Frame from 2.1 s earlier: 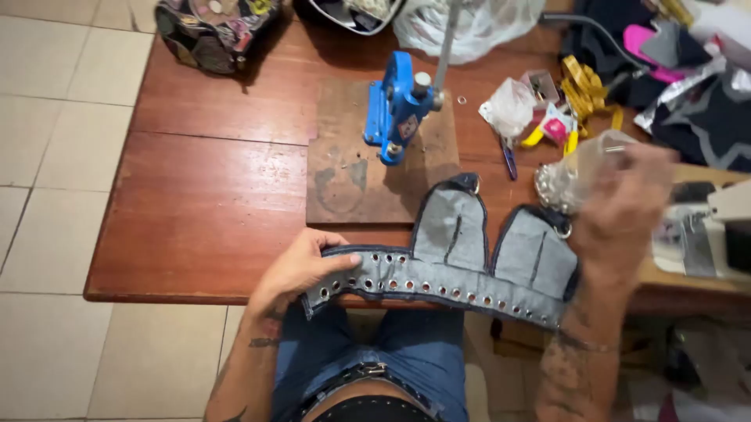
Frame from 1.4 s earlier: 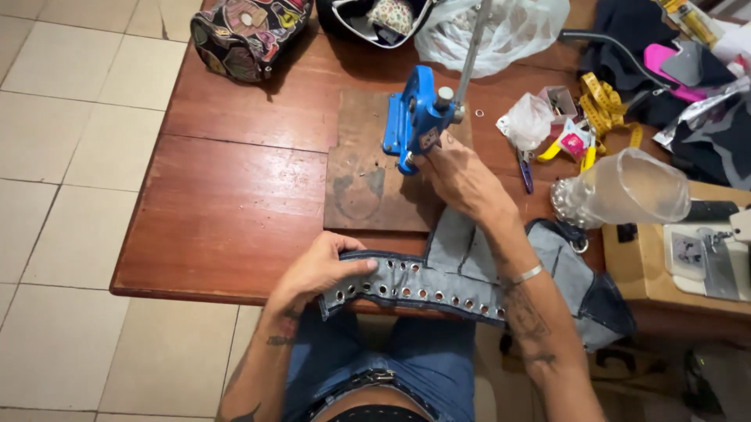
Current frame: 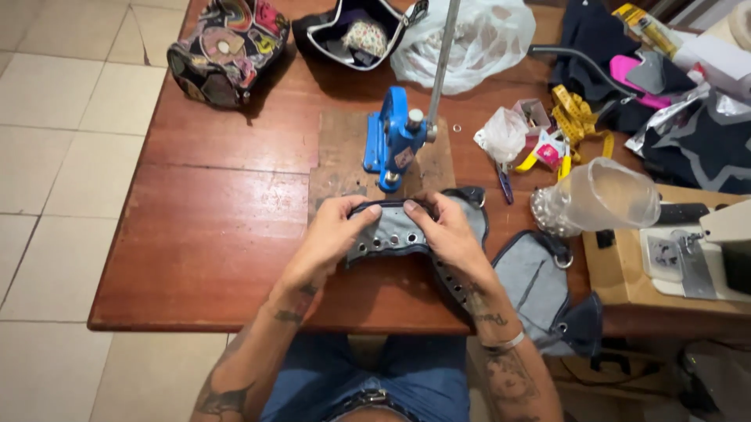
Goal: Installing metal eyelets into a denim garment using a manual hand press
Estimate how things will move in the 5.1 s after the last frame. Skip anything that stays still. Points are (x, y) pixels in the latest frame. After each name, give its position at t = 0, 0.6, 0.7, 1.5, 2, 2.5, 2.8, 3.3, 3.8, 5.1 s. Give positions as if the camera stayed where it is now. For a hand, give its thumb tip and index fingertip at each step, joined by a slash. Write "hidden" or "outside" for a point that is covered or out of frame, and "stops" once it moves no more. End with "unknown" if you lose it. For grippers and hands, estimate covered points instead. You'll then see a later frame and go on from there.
denim garment with eyelets: (452, 272) (437, 254) (434, 254) (434, 253) (428, 252) (430, 252) (435, 251) stops
left hand: (384, 209)/(385, 212) (378, 169)/(376, 180) (377, 169)/(376, 180) (372, 167)/(370, 132) (392, 180)/(394, 165) stops
right hand: (406, 204)/(403, 202) (400, 163)/(398, 171) (400, 165)/(397, 171) (395, 169)/(394, 167) (394, 165)/(389, 169) (396, 169)/(392, 172) (407, 164)/(406, 160) (430, 156)/(448, 143) (448, 146)/(456, 141) (393, 179)/(397, 171)

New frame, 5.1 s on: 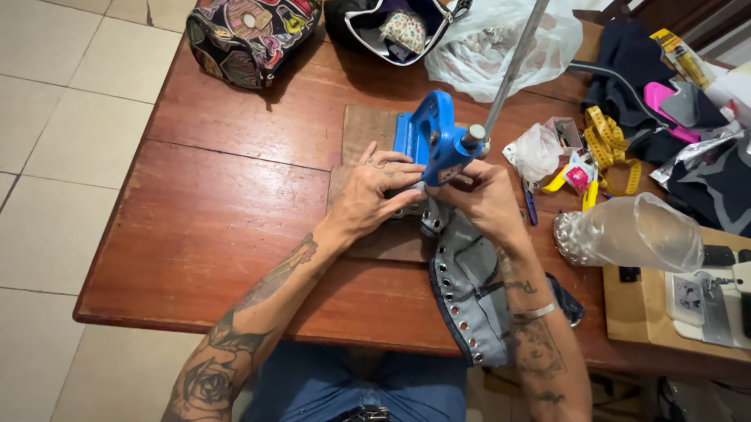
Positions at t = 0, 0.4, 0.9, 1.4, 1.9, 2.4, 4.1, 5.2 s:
denim garment with eyelets: (465, 270) (465, 269) (470, 268) (473, 265) (479, 267) (481, 273) (478, 265) (476, 273)
metal lever of the blue hand press: (519, 56) (519, 56) (519, 56) (519, 56) (519, 56) (519, 56) (602, 94) (599, 238)
left hand: (421, 194)/(425, 178) (423, 194)/(427, 176) (405, 192)/(416, 168) (425, 193)/(431, 177) (420, 195)/(422, 184) (422, 193)/(429, 182) (423, 192)/(428, 181) (418, 201)/(419, 184)
right hand: (425, 192)/(430, 183) (428, 191)/(433, 182) (430, 195)/(430, 178) (439, 188)/(445, 187) (431, 185)/(426, 159) (442, 196)/(438, 191) outside (643, 229)/(572, 245)

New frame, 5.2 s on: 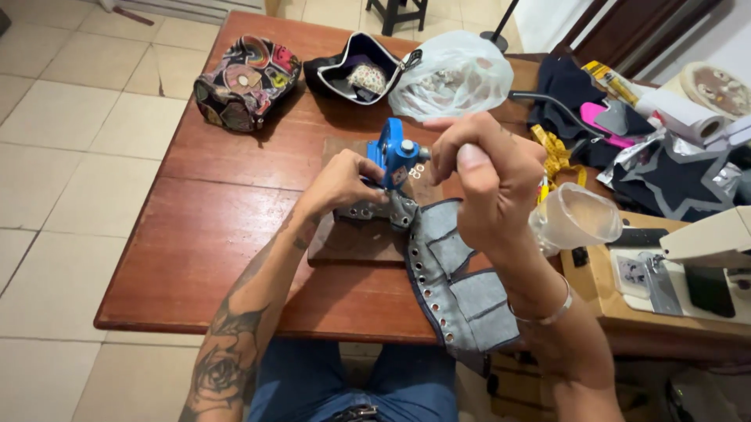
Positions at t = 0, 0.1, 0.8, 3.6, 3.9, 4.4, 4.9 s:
denim garment with eyelets: (439, 258) (437, 260) (433, 253) (440, 258) (438, 256) (440, 266) (438, 316)
metal lever of the blue hand press: (439, 154) (432, 157) (385, 130) (446, 77) (438, 87) stops
left hand: (384, 201)/(384, 188) (378, 203)/(379, 181) (361, 203)/(356, 181) (377, 146)/(382, 113) (362, 171)/(365, 156) (369, 200)/(368, 202) (377, 265)/(377, 260)
right hand: (467, 148)/(441, 172) (461, 168)/(437, 195) (449, 192)/(453, 235) (490, 38)/(510, 33) (447, 94)/(445, 88) (396, 200)/(397, 197) (392, 254)/(388, 248)

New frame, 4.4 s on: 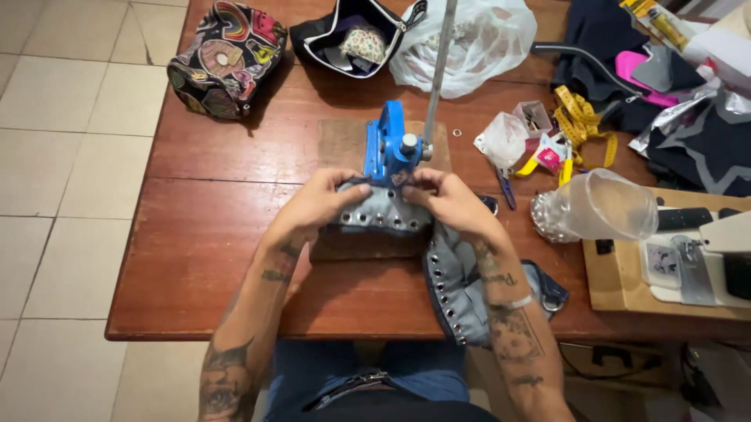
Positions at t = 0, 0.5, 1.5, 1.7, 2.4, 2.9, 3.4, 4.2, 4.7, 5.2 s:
denim garment with eyelets: (448, 260) (447, 310) (435, 308) (440, 298) (438, 307) (477, 279) (480, 268) (486, 274) (485, 264) (493, 266)
left hand: (370, 196)/(369, 196) (381, 266)/(381, 259) (382, 266)/(381, 263) (375, 263)/(374, 262) (396, 246)/(396, 239) (479, 198)/(473, 193) (475, 183)/(478, 181) (475, 183)/(479, 176) (465, 190)/(478, 181) (470, 199)/(471, 188)
right hand: (399, 194)/(400, 190) (397, 254)/(392, 247) (420, 243)/(416, 241) (462, 203)/(462, 202) (412, 249)/(413, 230) (488, 198)/(491, 190) (479, 185)/(481, 177) (484, 189)/(486, 178) (489, 179)/(482, 181) (486, 173)/(498, 163)

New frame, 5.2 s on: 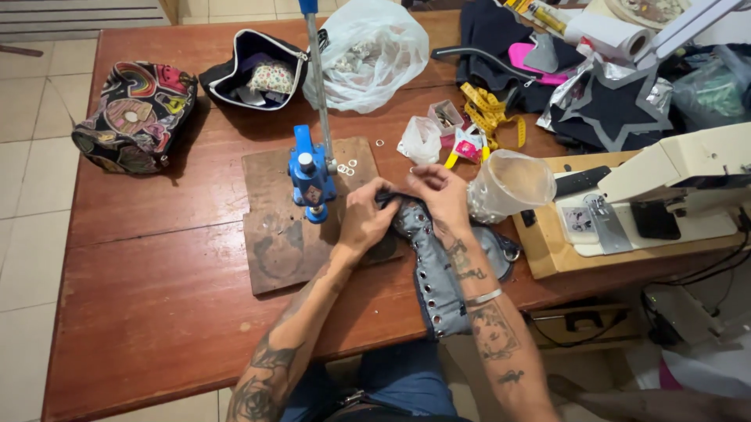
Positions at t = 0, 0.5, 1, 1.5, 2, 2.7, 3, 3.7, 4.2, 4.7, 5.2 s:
denim garment with eyelets: (437, 260) (417, 305) (304, 406) (296, 406) (377, 302) (407, 282) (401, 288) (404, 290) (390, 289) (383, 289) (394, 308)
left hand: (399, 202)/(397, 191) (346, 288)/(348, 282) outside outside/(269, 420) (232, 316)/(238, 304) (288, 292)/(286, 287) (299, 294)/(299, 290) (300, 293)/(299, 288) (301, 293)/(299, 290) (300, 295)/(298, 292) (314, 282)/(312, 283)
right hand: (410, 175)/(419, 163) (425, 215)/(422, 196) (397, 294)/(398, 271) (334, 414)/(329, 356) (485, 266)/(470, 256) (525, 176)/(521, 172) (498, 186)/(495, 187) (527, 166)/(529, 156) (336, 216)/(342, 201) (316, 211)/(324, 202) (339, 271)/(334, 267)

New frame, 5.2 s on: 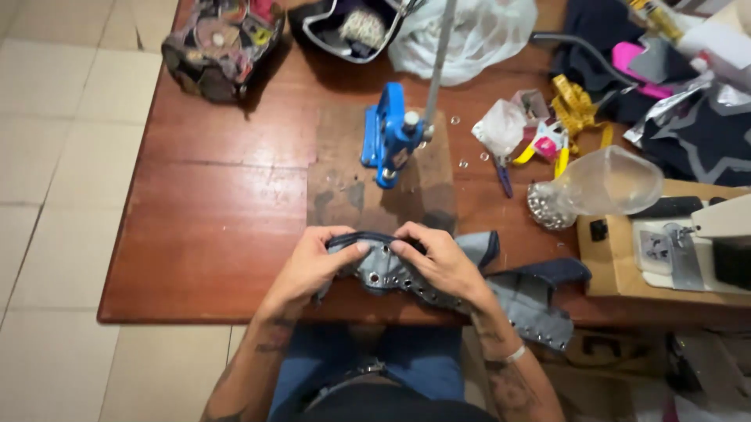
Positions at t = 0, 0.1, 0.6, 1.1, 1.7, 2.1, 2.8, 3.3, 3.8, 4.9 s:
denim garment with eyelets: (446, 293) (449, 294) (435, 264) (433, 251) (435, 251) (436, 253) (444, 241) (438, 246) stops
left hand: (371, 249)/(368, 250) (370, 245)/(366, 246) (381, 198)/(377, 202) (377, 168)/(371, 173) (371, 171)/(369, 177) (374, 172)/(368, 176) (375, 174)/(367, 177) (376, 174)/(369, 176) (376, 173)/(368, 176) (385, 182)/(388, 161)
right hand: (396, 245)/(391, 239) (405, 234)/(401, 231) (409, 187)/(408, 190) (403, 160)/(403, 169) (403, 169)/(409, 167) (403, 170)/(414, 167) (431, 138)/(447, 128) (420, 173)/(422, 175) (392, 182)/(398, 177) (387, 185)/(391, 177)

